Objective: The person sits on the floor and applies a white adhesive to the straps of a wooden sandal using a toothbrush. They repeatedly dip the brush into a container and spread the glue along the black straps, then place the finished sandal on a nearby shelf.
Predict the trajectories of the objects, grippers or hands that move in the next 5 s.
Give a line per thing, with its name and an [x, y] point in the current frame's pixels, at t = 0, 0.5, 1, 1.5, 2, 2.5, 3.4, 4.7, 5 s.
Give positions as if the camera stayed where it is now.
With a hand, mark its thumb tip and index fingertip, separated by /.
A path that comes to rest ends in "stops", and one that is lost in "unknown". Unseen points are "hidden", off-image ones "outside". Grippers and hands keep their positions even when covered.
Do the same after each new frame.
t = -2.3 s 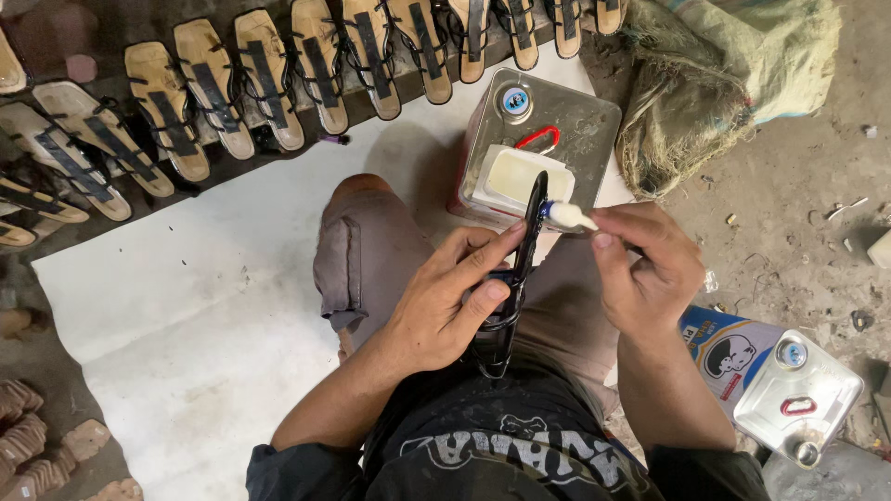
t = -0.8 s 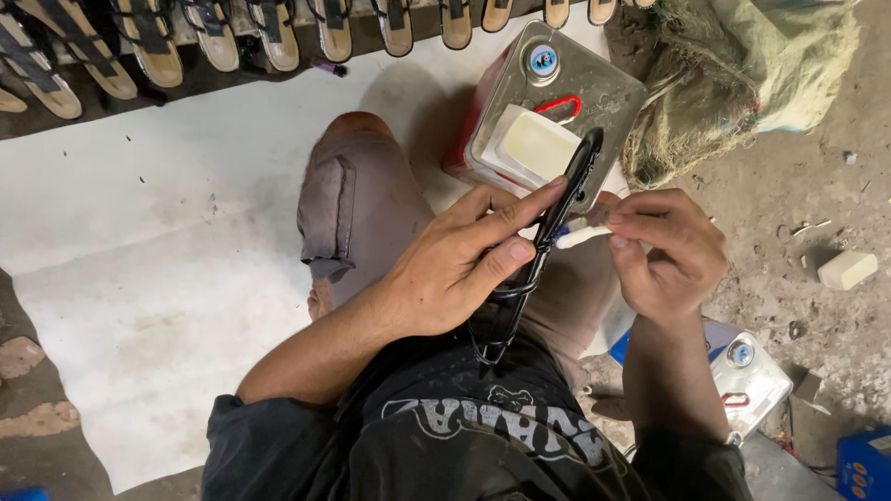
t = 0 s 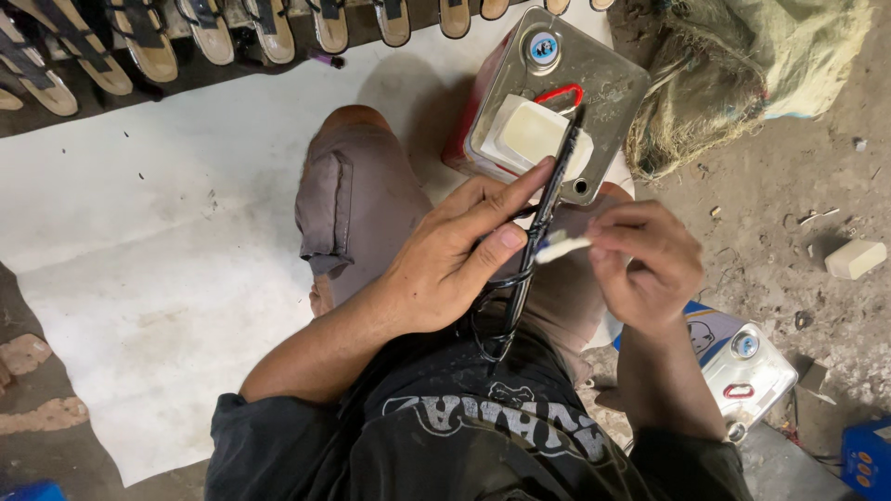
white and blue toothbrush: [582, 244] [534, 271] [587, 163] [562, 242] [564, 254] [565, 255] [612, 250] [561, 265] [564, 280]
black-strapped sandal with tan sole: [536, 237] [489, 213] [482, 214] [521, 232] [526, 227] [521, 230] [496, 217] [513, 210] [509, 209]
left hand: [521, 235]/[541, 165] [458, 170]/[481, 137] [458, 177]/[470, 171] [502, 227]/[511, 219] [505, 227]/[516, 220] [500, 221]/[515, 213] [467, 189]/[484, 192] [499, 268]/[502, 209] [501, 262]/[498, 205]
right hand: [594, 242]/[597, 236] [554, 274]/[553, 264] [602, 169]/[597, 162] [576, 246]/[577, 233] [572, 256]/[576, 248] [577, 255]/[579, 248] [607, 239]/[607, 232] [571, 270]/[574, 259] [575, 279]/[579, 269]

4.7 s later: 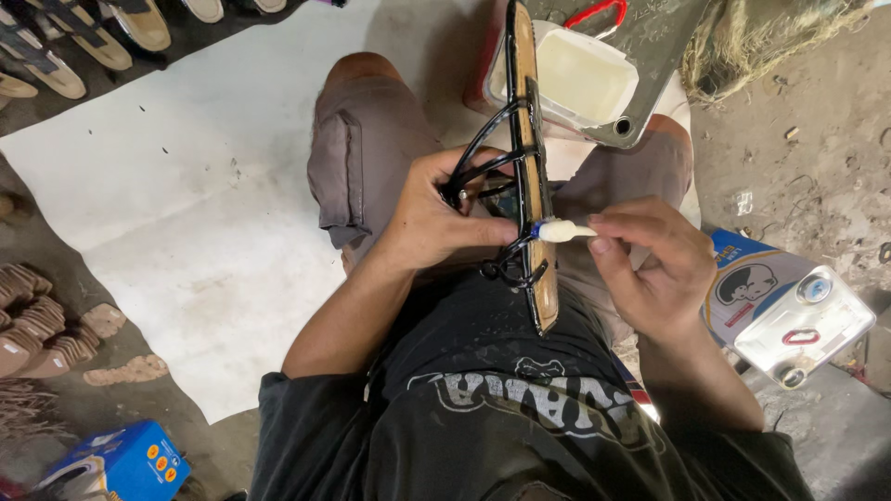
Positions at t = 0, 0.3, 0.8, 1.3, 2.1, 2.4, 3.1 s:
white and blue toothbrush: [585, 231] [588, 250] [592, 238] [583, 253] [606, 259] [649, 136] [704, 54]
black-strapped sandal with tan sole: [526, 170] [522, 168] [521, 171] [517, 170] [530, 174] [488, 137] [545, 191]
left hand: [511, 239]/[514, 168] [513, 231]/[510, 164] [512, 241]/[511, 172] [511, 230]/[503, 166] [520, 270]/[511, 193] [490, 186]/[458, 125] [526, 229]/[508, 172]
right hand: [597, 236]/[601, 224] [601, 247]/[606, 237] [605, 235]/[609, 228] [598, 248]/[603, 240] [629, 255]/[633, 243] [634, 194]/[610, 182] [687, 112]/[651, 134]

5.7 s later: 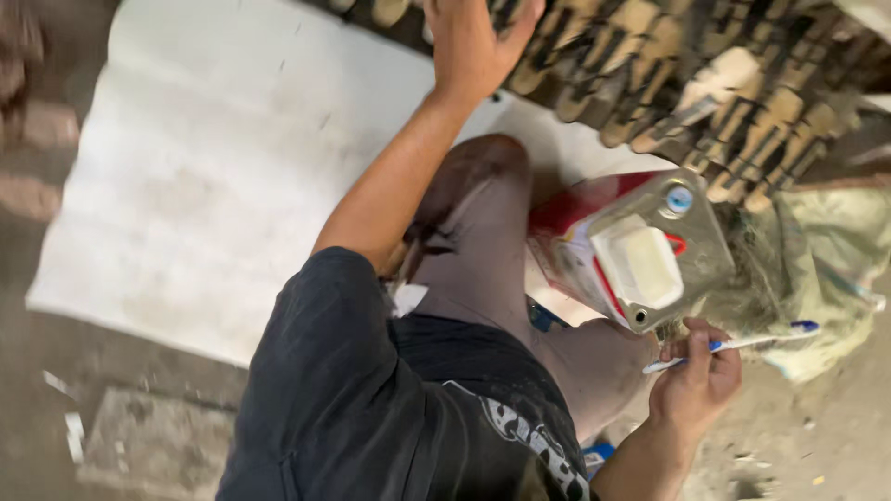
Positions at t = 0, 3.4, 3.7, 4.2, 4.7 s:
white and blue toothbrush: [731, 344] [613, 283] [631, 322] [667, 363] [680, 404]
right hand: [698, 335]/[693, 335] [569, 286]/[578, 287] [591, 325]/[596, 325] [628, 358]/[623, 360] [641, 394]/[636, 391]

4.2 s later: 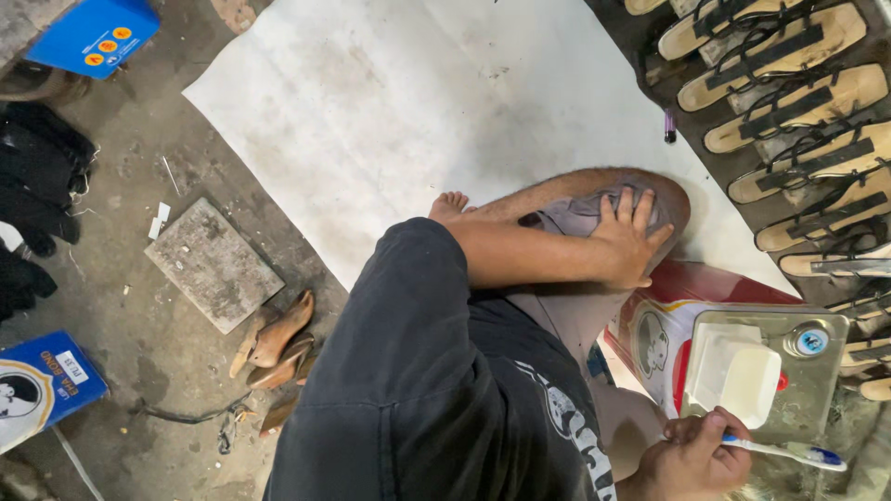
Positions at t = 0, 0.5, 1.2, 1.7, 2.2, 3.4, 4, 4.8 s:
white and blue toothbrush: [759, 447] [736, 485] outside [680, 492] [738, 481] [724, 463] [738, 417] [692, 428]
black-strapped sandal with tan sole: hidden hidden outside outside [844, 448] [681, 392] [729, 389] [776, 419]
left hand: [648, 287]/[671, 225] outside/[884, 209] outside outside [683, 420]/[684, 413] [720, 348]/[717, 333] [680, 385]/[737, 335] [668, 417]/[720, 412]
right hand: [720, 419]/[710, 418] [703, 454]/[696, 448] [654, 470]/[649, 464] [669, 458]/[671, 454] [731, 465]/[737, 457] [705, 463]/[724, 470] [732, 435]/[740, 426] [678, 442]/[696, 440]

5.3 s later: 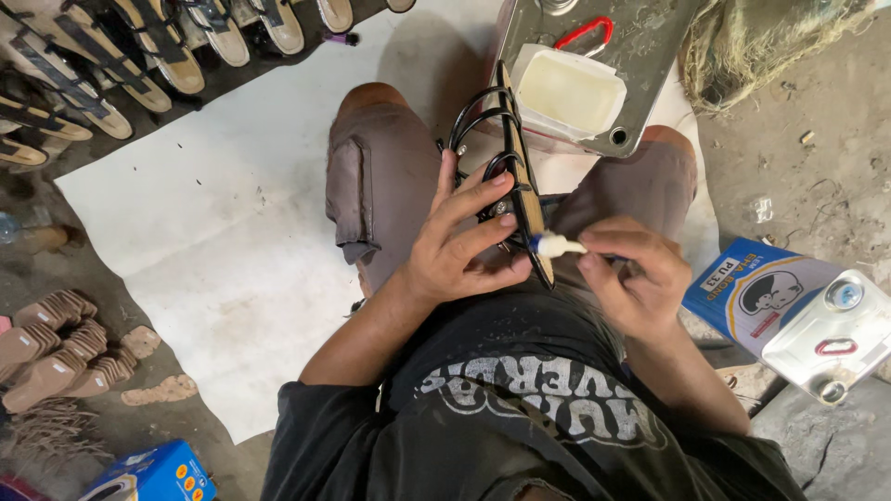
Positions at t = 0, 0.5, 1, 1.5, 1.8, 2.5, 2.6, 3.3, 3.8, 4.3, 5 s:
white and blue toothbrush: [578, 248] [580, 244] [584, 244] [598, 211] [607, 210] [613, 211] [613, 211] [612, 228] [614, 196] [621, 116] [582, 210]
black-strapped sandal with tan sole: [521, 178] [524, 208] [521, 214] [547, 244] [544, 249] [540, 256] [538, 257] [532, 249] [549, 267] [503, 217] [528, 245]
left hand: [530, 257]/[508, 222] [531, 274]/[508, 216] [534, 277]/[505, 182] [533, 266]/[532, 161] [529, 246]/[534, 148] [517, 219]/[531, 137] [515, 216]/[525, 133] [514, 219]/[516, 136] [513, 225]/[548, 166] [447, 152]/[519, 173] [490, 190]/[501, 141]
right hand: [586, 248]/[593, 236] [589, 246]/[596, 233] [590, 248]/[596, 234] [607, 218]/[617, 202] [611, 213]/[624, 201] [629, 215]/[635, 206] [628, 216]/[635, 206] [632, 220]/[633, 214] [622, 193]/[625, 176] [635, 123]/[633, 113] [595, 213]/[592, 200]

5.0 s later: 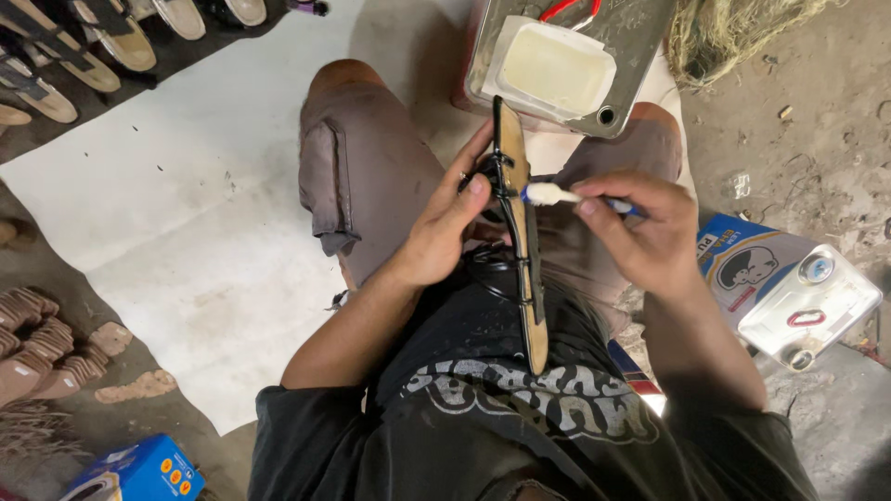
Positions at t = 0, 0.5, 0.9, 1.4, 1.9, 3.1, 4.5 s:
white and blue toothbrush: [574, 199] [571, 214] [573, 204] [575, 246] [572, 200] [572, 176] [546, 210]
black-strapped sandal with tan sole: [518, 237] [526, 246] [525, 249] [516, 232] [518, 250] [483, 66] [505, 139]
left hand: [478, 180]/[488, 126] [485, 184]/[494, 130] [494, 187]/[498, 130] [465, 178]/[471, 118] [467, 194]/[490, 148] [424, 89]/[495, 51] [468, 171]/[497, 124]
right hand: [586, 202]/[584, 188] [584, 215]/[586, 203] [586, 207]/[589, 196] [585, 242]/[585, 234] [577, 211]/[572, 195] [544, 205]/[542, 173] [563, 210]/[565, 205]

